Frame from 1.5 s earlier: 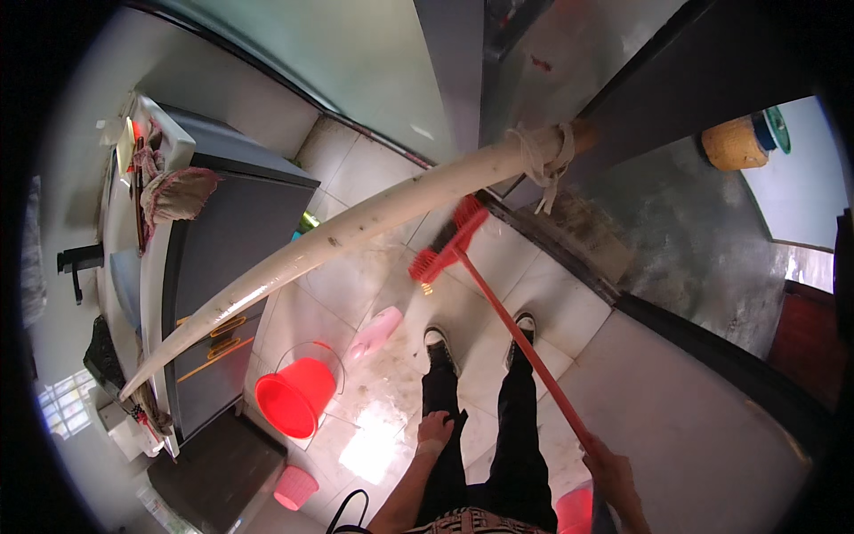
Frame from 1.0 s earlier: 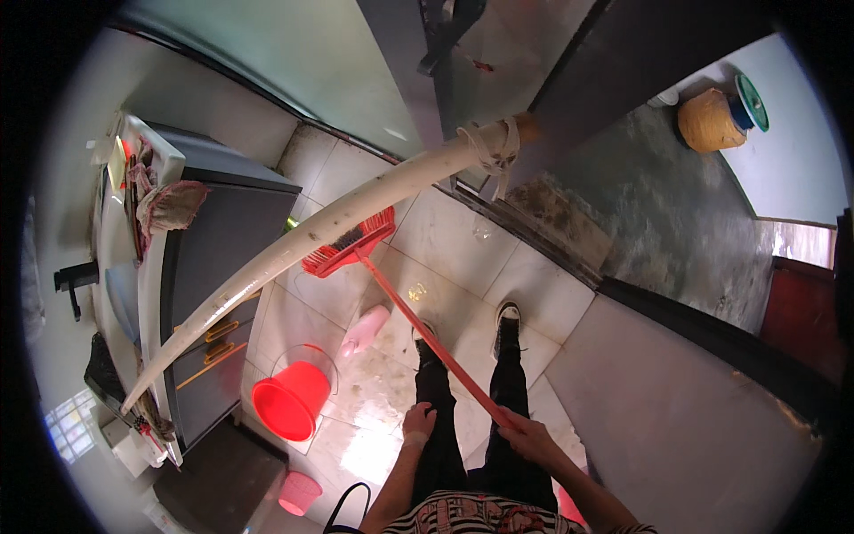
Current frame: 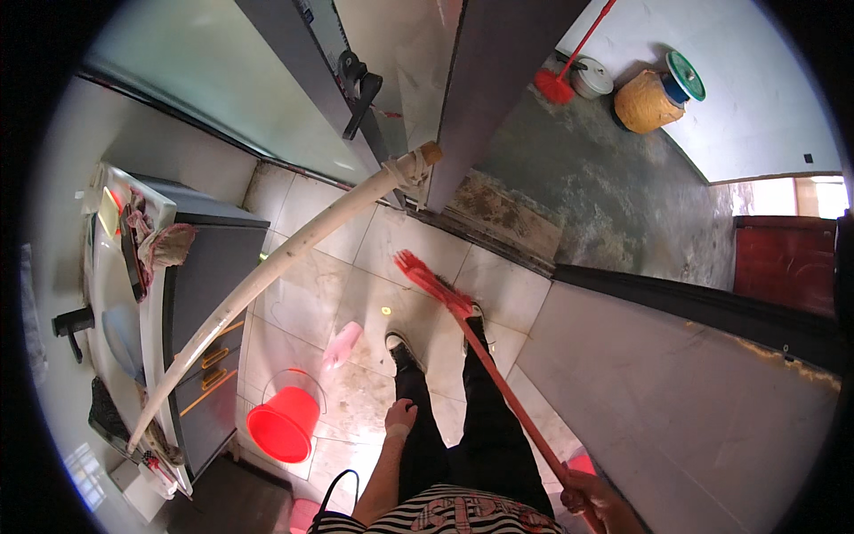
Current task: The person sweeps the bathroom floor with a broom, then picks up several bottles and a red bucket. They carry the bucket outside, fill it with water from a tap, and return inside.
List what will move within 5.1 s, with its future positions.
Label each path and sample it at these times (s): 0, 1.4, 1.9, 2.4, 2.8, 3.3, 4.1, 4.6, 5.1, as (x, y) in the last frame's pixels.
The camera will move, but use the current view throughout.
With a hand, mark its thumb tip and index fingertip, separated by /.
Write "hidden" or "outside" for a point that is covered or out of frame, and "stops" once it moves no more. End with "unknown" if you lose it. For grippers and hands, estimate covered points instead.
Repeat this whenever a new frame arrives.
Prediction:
red broom: (483, 354) (404, 318) (384, 331) (481, 342) (509, 411) (539, 336) (392, 349) (369, 320) (285, 244)
clear plastic cup: hidden hidden hidden (482, 205) (528, 177) stops
left hand: (416, 406)/(409, 401) (393, 400)/(388, 395) (363, 423)/(359, 418) (399, 416)/(394, 412) (402, 424)/(397, 420) (406, 422)/(400, 418) (450, 414)/(447, 411) (439, 420)/(438, 418) (374, 369)/(381, 367)
right hand: (570, 474)/(563, 481) (498, 452)/(504, 426) (477, 471)/(477, 450) (523, 480)/(532, 456) (557, 531)/(556, 520) (574, 466)/(582, 443) (510, 447)/(504, 419) (492, 449)/(495, 430) (369, 322)/(370, 303)

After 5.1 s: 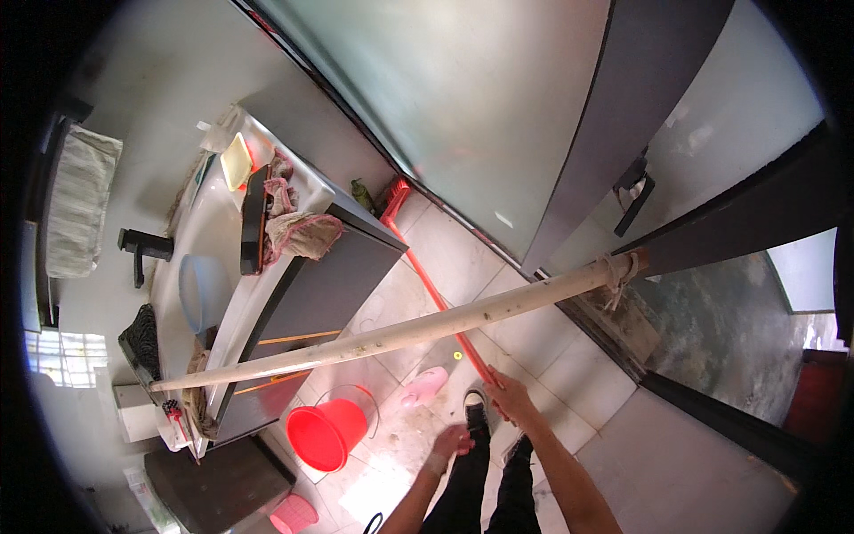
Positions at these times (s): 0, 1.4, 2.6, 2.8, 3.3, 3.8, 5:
red broom: (424, 278) (446, 315) (421, 343) (415, 345) (425, 301) (450, 345) (453, 302)
white and yellow pump bottle: hidden hidden (372, 312) (371, 335) stops
blue pump bottle: hidden hidden (341, 327) (335, 353) stops
left hand: (461, 427)/(466, 425) (544, 395)/(548, 399) (457, 394)/(451, 400) (453, 405)/(448, 411) (458, 356)/(452, 361) (487, 438)/(483, 442) (467, 323)/(465, 331)
right hand: (486, 385)/(489, 366) (591, 465)/(591, 443) (478, 458)/(480, 435) (480, 467)/(480, 447) (476, 430)/(483, 407) (504, 508)/(501, 488) (498, 380)/(491, 382)

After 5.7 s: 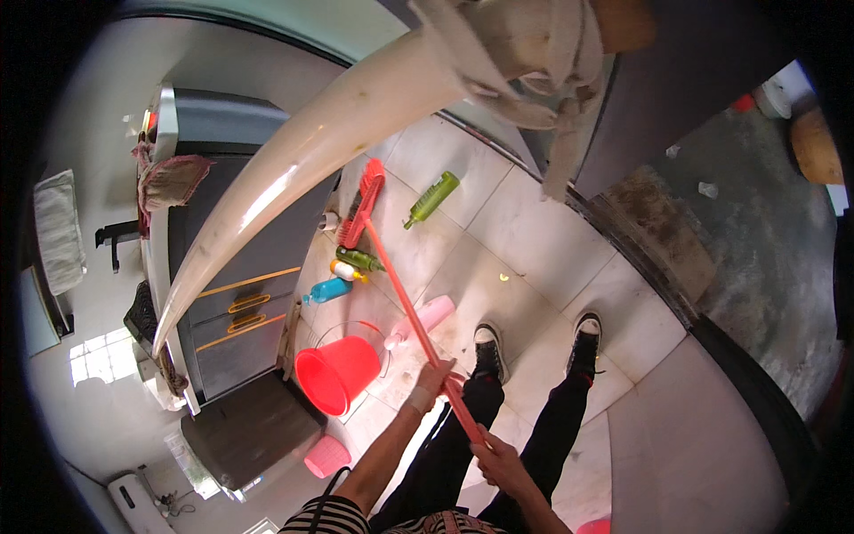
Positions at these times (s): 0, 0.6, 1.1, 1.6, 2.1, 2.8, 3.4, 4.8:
red broom: (395, 280) (380, 252) (390, 241) (388, 234) (383, 233) (397, 226) (425, 220) (342, 316)
left hand: (453, 360)/(454, 368) (420, 315)/(417, 321) (427, 327)/(424, 329) (416, 310)/(410, 311) (418, 324)/(415, 326) (444, 323)/(443, 326) (469, 278)/(466, 286) (457, 392)/(459, 395)
right hand: (475, 449)/(481, 428) (435, 395)/(442, 373) (442, 417)/(448, 399) (426, 390)/(435, 371) (431, 413)/(439, 392) (456, 409)/(460, 392) (493, 375)/(483, 385) (493, 502)/(488, 505)

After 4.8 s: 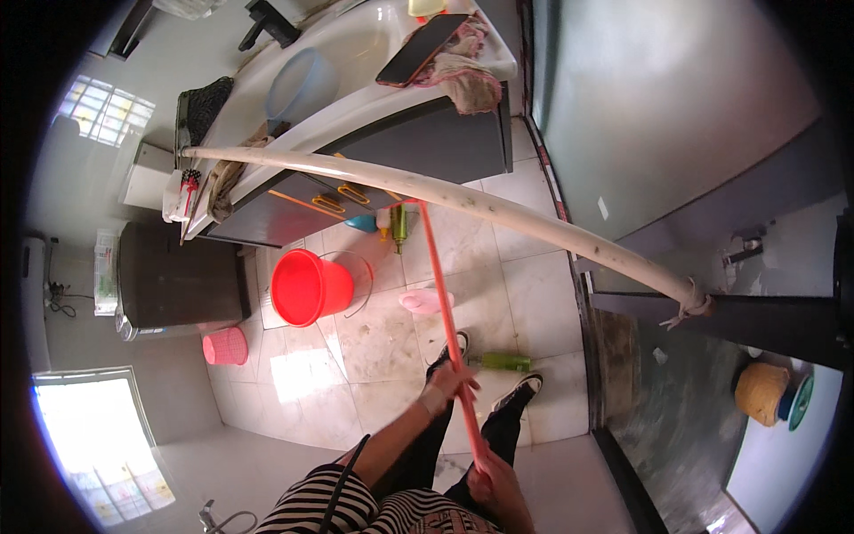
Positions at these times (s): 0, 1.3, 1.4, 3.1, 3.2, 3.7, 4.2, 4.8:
red broom: (436, 267) (366, 249) (369, 248) (597, 405) (598, 406) (587, 444) (585, 443) (574, 392)
left hand: (475, 370)/(467, 373) (407, 274)/(412, 281) (409, 270)/(415, 278) (433, 408)/(457, 399) (341, 384)/(359, 368) (259, 515)/(263, 512) (389, 344)/(387, 344) (454, 350)/(455, 353)
right hand: (486, 456)/(476, 458) (427, 328)/(427, 337) (429, 320)/(430, 330) (621, 522)/(631, 512) (617, 509)/(625, 502) (574, 530)/(573, 531) (582, 486)/(595, 478) (488, 303)/(490, 292)

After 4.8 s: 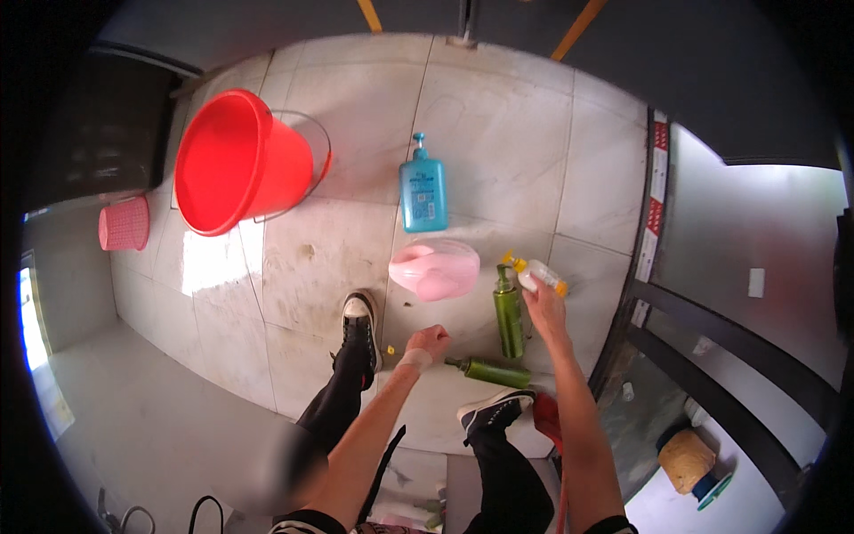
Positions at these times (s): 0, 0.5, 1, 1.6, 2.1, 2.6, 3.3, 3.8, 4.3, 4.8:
green pump bottle: (495, 374) (495, 374) (493, 375) (475, 357) (484, 350) (472, 396) hidden hidden hidden hidden
green pump bottle: (508, 318) (508, 318) (501, 332) (495, 331) (505, 355) (498, 419) hidden hidden hidden hidden
white and yellow pump bottle: (539, 275) (539, 275) (538, 290) (551, 291) (538, 342) (539, 421) hidden hidden hidden hidden
left hand: (444, 340)/(441, 341) (451, 359)/(440, 360) (455, 365)/(452, 363) (458, 353)/(452, 336) (481, 373)/(478, 357) (480, 429)/(477, 412) unknown
right hand: (525, 293)/(532, 276) (499, 263)/(505, 240) (502, 290)/(500, 278) (491, 290)/(507, 294) (506, 361)/(517, 354) (503, 440)/(517, 426) unknown

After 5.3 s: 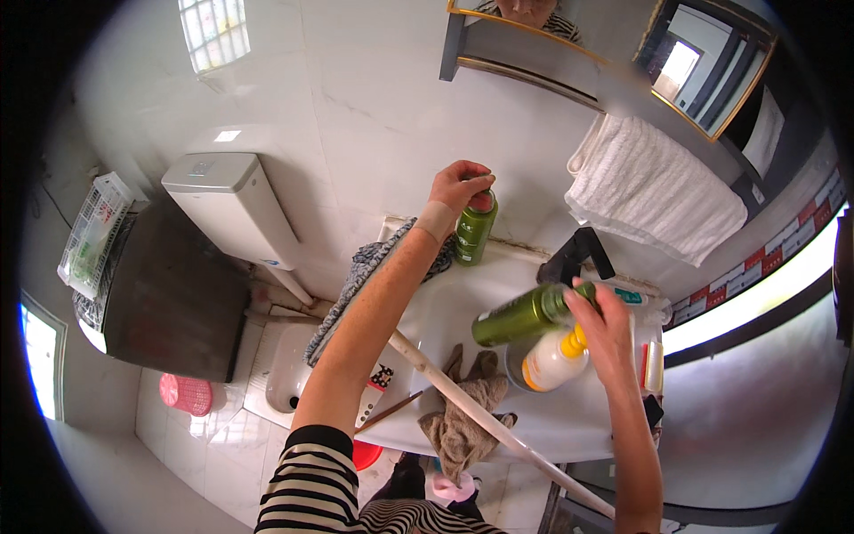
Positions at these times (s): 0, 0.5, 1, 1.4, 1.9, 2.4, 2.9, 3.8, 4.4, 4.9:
green pump bottle: (524, 314) (515, 244) (518, 236) (518, 236) (518, 236) (518, 236) (518, 236) (518, 236) hidden hidden
white and yellow pump bottle: (552, 360) (534, 277) (532, 281) (518, 325) (436, 225) (444, 235) (444, 235) (444, 235) hidden hidden
wooden-handled mop: (474, 409) (474, 409) (474, 413) (466, 416) (454, 412) (453, 415) (453, 415) (453, 415) hidden hidden
left hand: (493, 176)/(488, 173) (500, 181)/(497, 175) (435, 233)/(423, 211) (394, 238)/(390, 223) (388, 241)/(379, 220) (381, 245)/(369, 216) (342, 285)/(343, 274) outside (421, 439)/(420, 433) (428, 419)/(440, 415)
right hand: (573, 295)/(578, 296) (535, 211)/(546, 220) (537, 225)/(566, 199) (519, 276)/(525, 252) (429, 212)/(432, 187) (425, 204)/(433, 191) (513, 423)/(513, 419) outside (456, 508)/(469, 504) (458, 491)/(467, 488)

